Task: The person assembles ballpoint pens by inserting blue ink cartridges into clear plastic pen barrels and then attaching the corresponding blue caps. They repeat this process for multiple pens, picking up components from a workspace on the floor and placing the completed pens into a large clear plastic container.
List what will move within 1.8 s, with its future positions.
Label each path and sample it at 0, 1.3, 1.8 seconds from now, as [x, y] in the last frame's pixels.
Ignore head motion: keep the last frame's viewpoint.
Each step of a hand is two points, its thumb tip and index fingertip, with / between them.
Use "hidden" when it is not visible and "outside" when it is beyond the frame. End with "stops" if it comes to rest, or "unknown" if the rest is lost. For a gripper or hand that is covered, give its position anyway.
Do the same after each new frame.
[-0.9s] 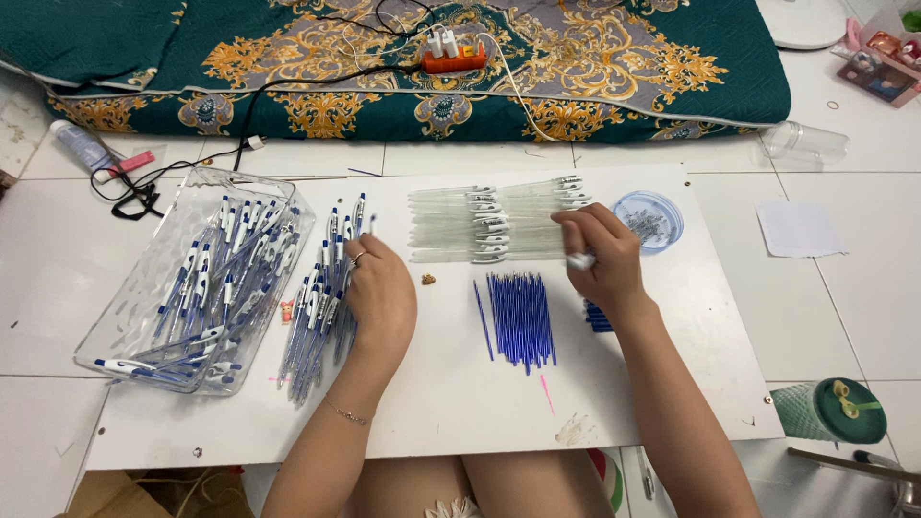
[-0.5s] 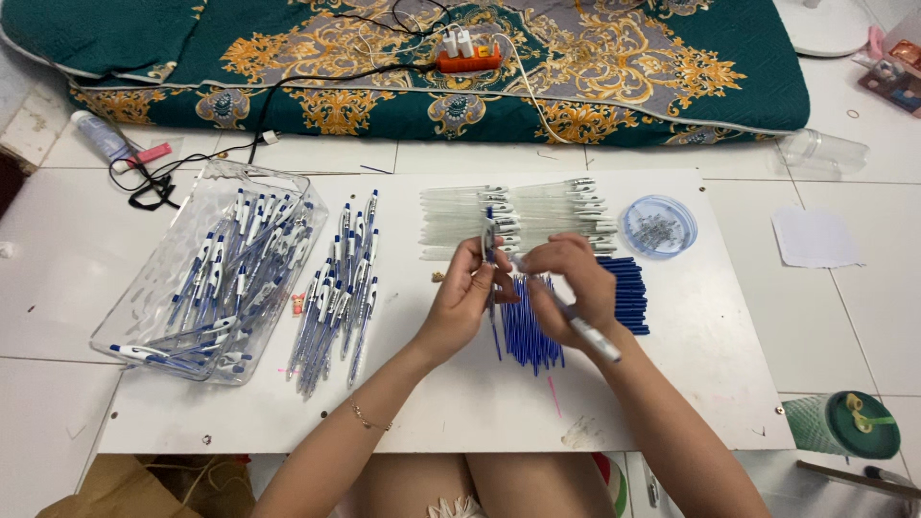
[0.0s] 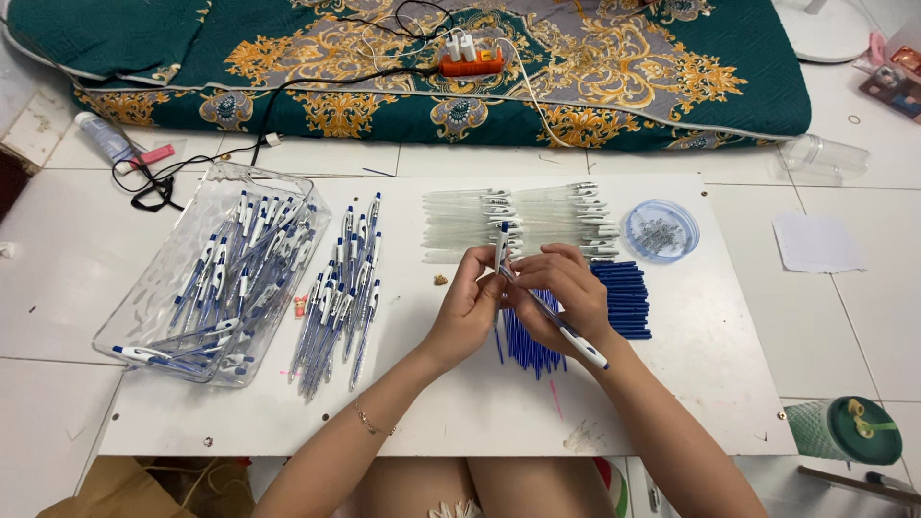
clear pen with white and blue clip: [567, 332] [667, 241] [657, 257]
clear pen with white and blue clip: [502, 262] [516, 280] [515, 280]
left hand: [500, 273]/[509, 254] [509, 283]/[531, 261] [514, 282]/[521, 279]
right hand: [514, 282]/[513, 285] [637, 267]/[642, 259] [644, 295]/[645, 285]

